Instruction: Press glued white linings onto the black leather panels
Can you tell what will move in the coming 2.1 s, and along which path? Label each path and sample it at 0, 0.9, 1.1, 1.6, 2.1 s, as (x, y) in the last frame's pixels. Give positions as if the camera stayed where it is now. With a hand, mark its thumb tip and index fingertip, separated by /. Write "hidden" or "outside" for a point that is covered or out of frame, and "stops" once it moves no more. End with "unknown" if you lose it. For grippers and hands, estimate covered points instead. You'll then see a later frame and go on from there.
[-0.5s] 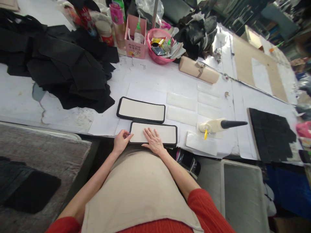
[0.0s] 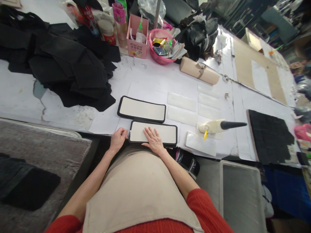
left hand: (128, 130)/(126, 135) (131, 140)/(128, 144) (131, 140)/(128, 144) (131, 142)/(129, 145) (132, 143)/(132, 147)
right hand: (142, 144)/(143, 130) (132, 138)/(131, 127) (132, 138)/(130, 129) (139, 127)/(136, 125) (128, 122)/(127, 118)

